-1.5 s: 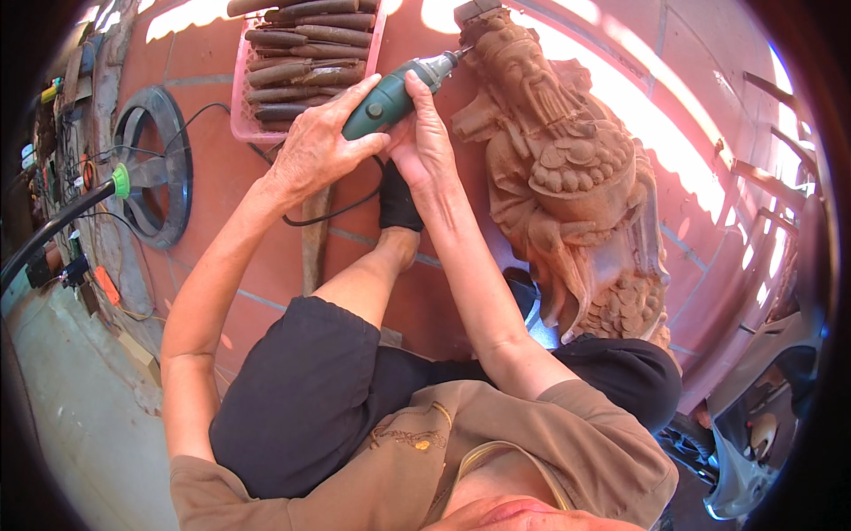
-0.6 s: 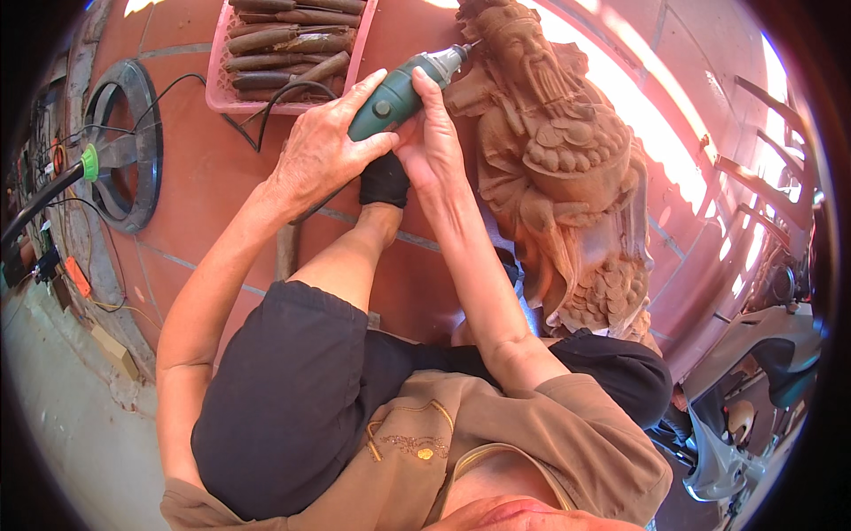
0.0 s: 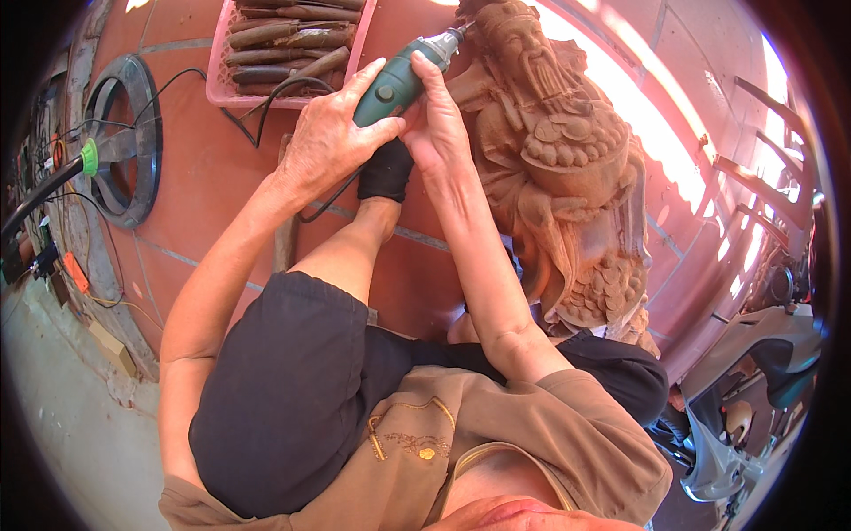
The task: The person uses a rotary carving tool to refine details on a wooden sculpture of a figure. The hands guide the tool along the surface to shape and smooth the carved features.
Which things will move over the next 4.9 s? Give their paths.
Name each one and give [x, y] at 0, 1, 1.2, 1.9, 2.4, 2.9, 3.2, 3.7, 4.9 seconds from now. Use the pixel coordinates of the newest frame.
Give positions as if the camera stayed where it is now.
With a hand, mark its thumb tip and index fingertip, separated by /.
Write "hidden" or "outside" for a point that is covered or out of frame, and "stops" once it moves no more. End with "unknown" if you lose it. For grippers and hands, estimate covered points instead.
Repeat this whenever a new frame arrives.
green rotary carving tool: [404, 78] [417, 94] [419, 96] [420, 100] [417, 102] [422, 112] [424, 119] [416, 107] [424, 139]
left hand: [399, 125]/[380, 62] [413, 139]/[389, 79] [416, 143]/[391, 82] [417, 147]/[398, 84] [417, 149]/[393, 86] [418, 158]/[398, 93] [419, 162]/[402, 97] [411, 152]/[395, 88] [408, 180]/[407, 115]
right hand: [422, 56]/[402, 59] [429, 74]/[418, 75] [431, 75]/[419, 77] unknown

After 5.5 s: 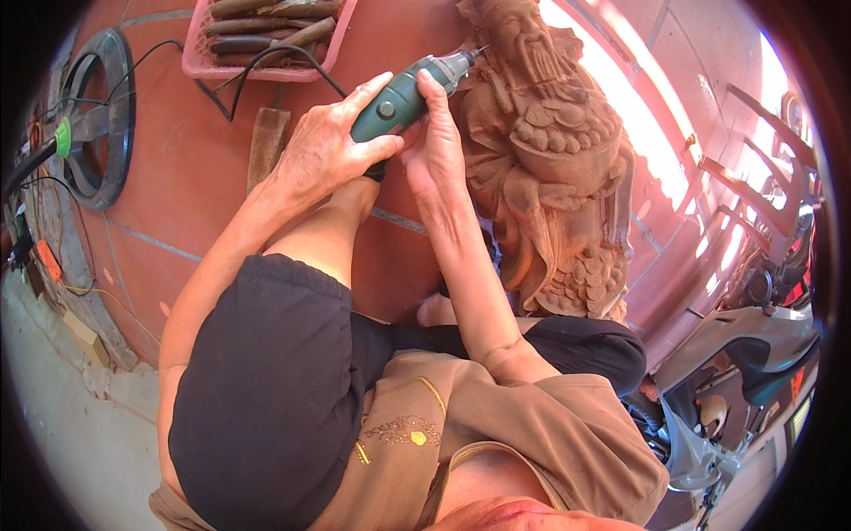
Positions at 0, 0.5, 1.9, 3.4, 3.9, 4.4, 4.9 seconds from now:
green rotary carving tool: [407, 96] [412, 113] [405, 84] [405, 95] [406, 102] [406, 89] [410, 99]
right hand: [428, 73]/[407, 78] [436, 91]/[414, 94] [422, 59]/[408, 63] [423, 70]/[408, 73] [425, 80]/[408, 81] [424, 64]/[410, 68] [429, 74]/[414, 79]

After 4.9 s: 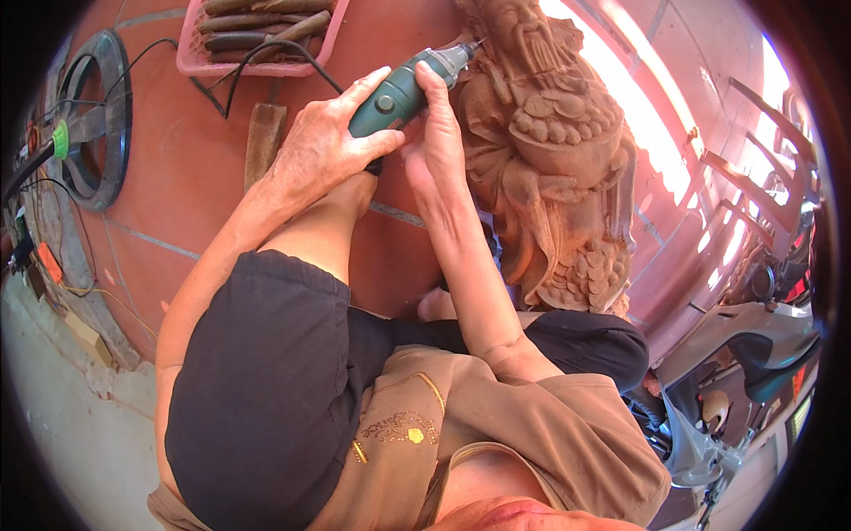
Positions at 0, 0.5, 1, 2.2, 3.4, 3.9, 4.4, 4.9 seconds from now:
left hand: [398, 138]/[386, 74] [393, 149]/[390, 83] [399, 150]/[394, 86] [393, 153]/[392, 85] [387, 126]/[374, 66] [395, 131]/[378, 70] [386, 143]/[371, 83] [391, 124]/[380, 65]
right hand: [424, 66]/[409, 71] [426, 80]/[414, 81] [433, 81]/[417, 82] [437, 80]/[413, 86] [413, 54]/[395, 62] [420, 60]/[400, 68] [406, 73]/[399, 72] [417, 55]/[400, 60]

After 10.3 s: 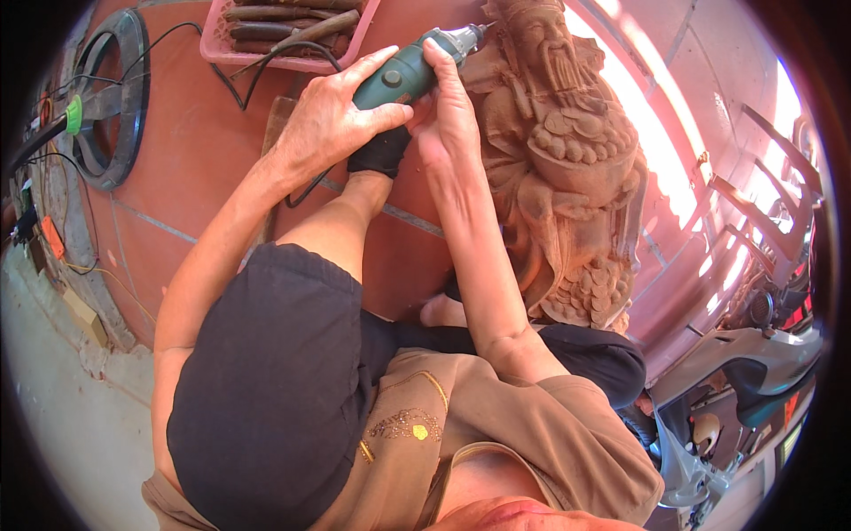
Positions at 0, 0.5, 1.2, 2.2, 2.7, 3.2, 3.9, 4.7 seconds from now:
green rotary carving tool: [412, 68] [409, 66] [414, 48] [402, 55] [415, 59] [409, 63] [405, 46] [409, 36]
left hand: [405, 115]/[396, 52] [399, 109]/[391, 46] [406, 93]/[391, 32] [392, 105]/[382, 42] [403, 104]/[396, 43] [398, 112]/[390, 47] [393, 93]/[387, 30] [393, 82]/[388, 22]
right hand: [432, 44]/[418, 48] [430, 41]/[415, 47] [437, 27]/[421, 30] [422, 33]/[410, 36] [438, 36]/[417, 41] [433, 40]/[412, 46] [431, 24]/[408, 30] [429, 15]/[416, 18]

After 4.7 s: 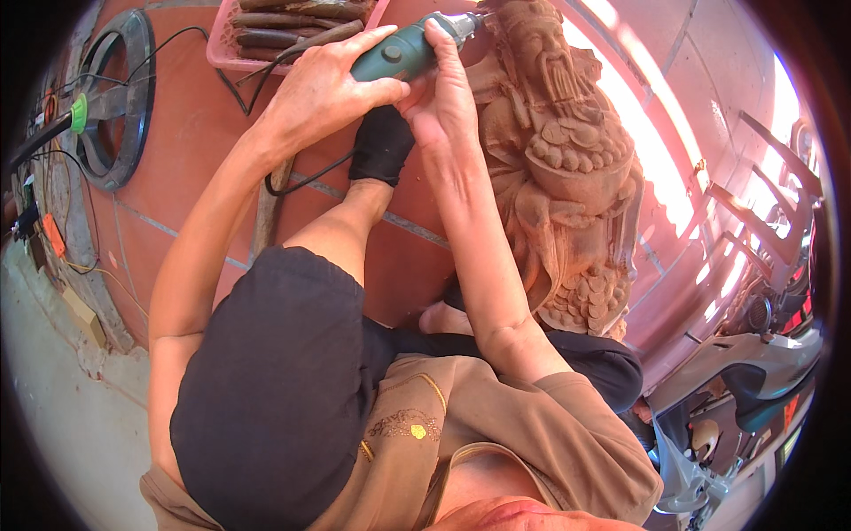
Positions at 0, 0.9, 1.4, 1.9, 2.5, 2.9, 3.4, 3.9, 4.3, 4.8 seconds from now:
green rotary carving tool: [412, 46] [418, 40] [416, 36] [421, 30] [427, 38] [427, 27] [411, 38] [418, 29] [408, 46] [423, 52]
left hand: [396, 92]/[392, 33] [400, 85]/[393, 29] [401, 81]/[396, 24] [406, 76]/[400, 14] [413, 79]/[407, 17] [411, 71]/[406, 14] [395, 80]/[395, 21] [396, 73]/[398, 15] [390, 90]/[392, 26] [408, 101]/[411, 32]
right hand: [432, 27]/[419, 29] [439, 20]/[424, 23] [438, 16]/[424, 20] [447, 7]/[428, 11] [448, 15]/[436, 15] [448, 7]/[430, 11] [434, 17]/[421, 19] [442, 10]/[428, 11] [431, 25]/[412, 29] [449, 31]/[430, 34]

